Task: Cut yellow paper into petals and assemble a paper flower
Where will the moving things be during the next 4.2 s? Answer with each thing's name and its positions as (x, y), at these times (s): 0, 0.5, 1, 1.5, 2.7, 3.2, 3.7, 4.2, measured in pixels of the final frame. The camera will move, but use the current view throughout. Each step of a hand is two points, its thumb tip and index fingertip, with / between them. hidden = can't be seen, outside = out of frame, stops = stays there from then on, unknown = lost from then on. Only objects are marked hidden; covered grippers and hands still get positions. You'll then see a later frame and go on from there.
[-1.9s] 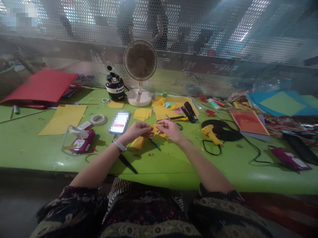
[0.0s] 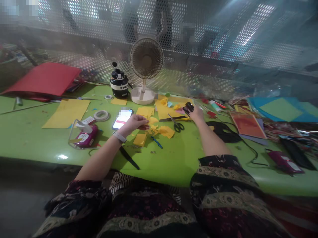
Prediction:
black stapler: (182, 129) (173, 146) (167, 148) (170, 149) (165, 149) stops
folded yellow paper flower: (148, 122) (148, 124) (152, 132) (154, 142) (155, 144) stops
left hand: (151, 122)/(148, 123) (151, 122)/(147, 123) (154, 135)/(152, 135) (157, 145)/(156, 144) stops

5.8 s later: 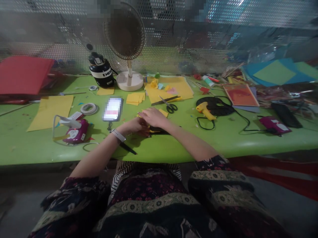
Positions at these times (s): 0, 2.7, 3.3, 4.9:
folded yellow paper flower: (151, 130) (150, 105) (149, 124) (150, 107)
left hand: (151, 131)/(149, 128) (150, 105)/(152, 104) (150, 131)/(152, 127) (150, 108)/(150, 104)
right hand: (138, 113)/(143, 119) (149, 109)/(149, 110) (157, 133)/(154, 128) unknown

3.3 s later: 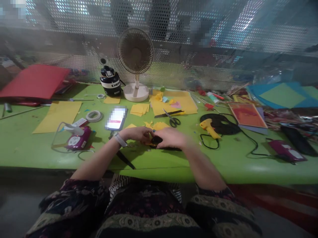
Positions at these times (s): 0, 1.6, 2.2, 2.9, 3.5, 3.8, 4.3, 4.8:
black stapler: (159, 141) hidden (185, 106) stops
folded yellow paper flower: (151, 137) (152, 119) (154, 119) (153, 119) (153, 120) (154, 125) stops
left hand: (151, 144)/(153, 140) (152, 121)/(153, 116) (153, 121)/(154, 116) (151, 117)/(150, 113) (152, 118)/(150, 115) (154, 122)/(152, 117) (154, 128)/(155, 118) (155, 127)/(154, 117)

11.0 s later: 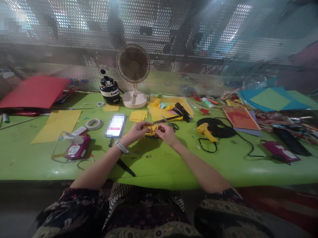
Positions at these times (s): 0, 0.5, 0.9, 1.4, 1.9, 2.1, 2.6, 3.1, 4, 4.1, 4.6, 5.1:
right hand: (154, 130)/(155, 131) (154, 131)/(154, 130) (154, 131)/(154, 130) (156, 129)/(154, 127) (156, 128)/(152, 126) (153, 130)/(150, 126) (153, 131)/(151, 122) (155, 129)/(154, 130) stops

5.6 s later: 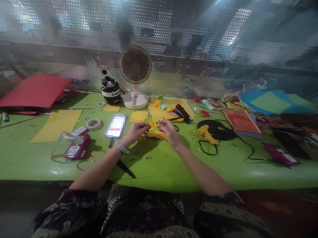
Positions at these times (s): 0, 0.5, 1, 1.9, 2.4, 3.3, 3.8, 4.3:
left hand: (151, 128)/(151, 128) (152, 128)/(151, 128) (149, 130)/(153, 129) (149, 130)/(151, 130) (152, 132)/(151, 136) (155, 139)/(157, 121) (157, 138)/(160, 123) (153, 131)/(150, 120)
right hand: (160, 126)/(159, 123) (161, 126)/(159, 124) (158, 130)/(155, 127) (158, 131)/(154, 130) (155, 133)/(154, 135) (155, 136)/(149, 124) (153, 135)/(153, 122) (155, 129)/(151, 129)

